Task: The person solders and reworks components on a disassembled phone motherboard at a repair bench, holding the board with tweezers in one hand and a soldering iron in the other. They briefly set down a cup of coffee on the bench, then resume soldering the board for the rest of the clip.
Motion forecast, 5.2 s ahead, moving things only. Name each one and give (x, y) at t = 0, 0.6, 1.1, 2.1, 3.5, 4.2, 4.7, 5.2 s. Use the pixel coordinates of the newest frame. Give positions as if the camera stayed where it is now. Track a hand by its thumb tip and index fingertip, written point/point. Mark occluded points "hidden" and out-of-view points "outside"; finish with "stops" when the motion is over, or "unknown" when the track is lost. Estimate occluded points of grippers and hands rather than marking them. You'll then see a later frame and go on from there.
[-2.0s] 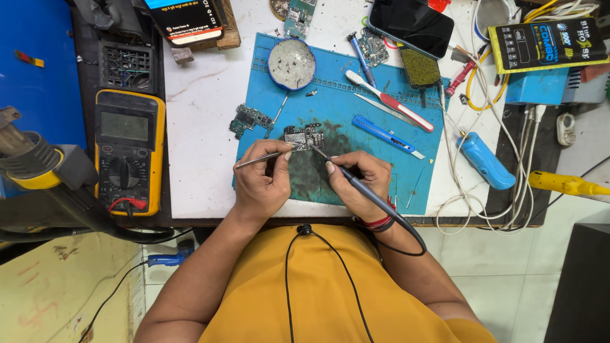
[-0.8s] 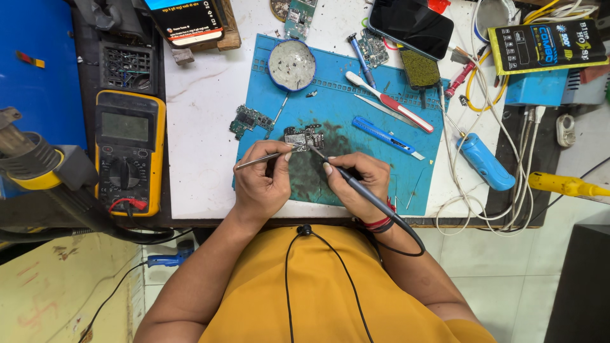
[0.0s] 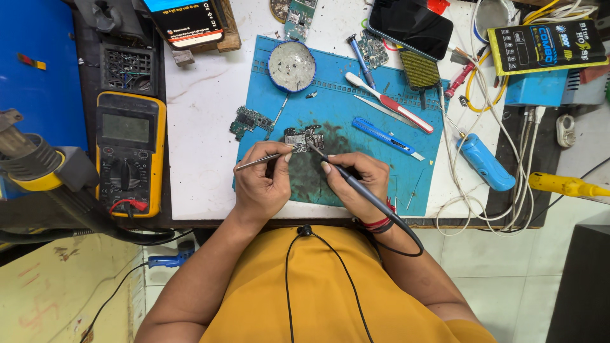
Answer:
dark-handled soldering iron: (355, 184) (356, 185) (355, 183) (355, 182) (357, 183) (359, 186) (358, 182) (332, 169)
right hand: (328, 165)/(332, 159) (328, 165)/(332, 160) (327, 165)/(331, 158) (329, 164)/(333, 158) (331, 163)/(335, 158) (333, 166)/(335, 162) (335, 163)/(339, 159) (320, 166)/(319, 133)

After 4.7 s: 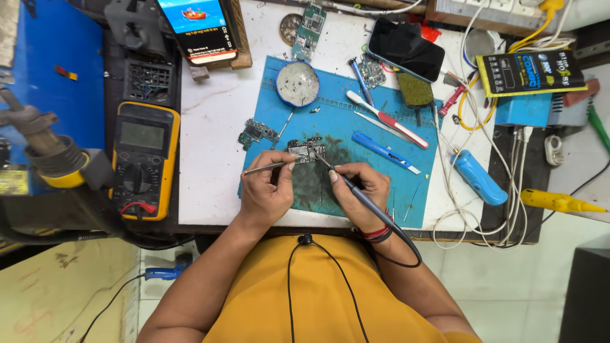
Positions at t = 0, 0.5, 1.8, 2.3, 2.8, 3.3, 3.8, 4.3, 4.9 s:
dark-handled soldering iron: (356, 191) (331, 177) (351, 197) stops
right hand: (335, 173)/(338, 169) (321, 174)/(320, 142) (327, 179)/(332, 176) stops

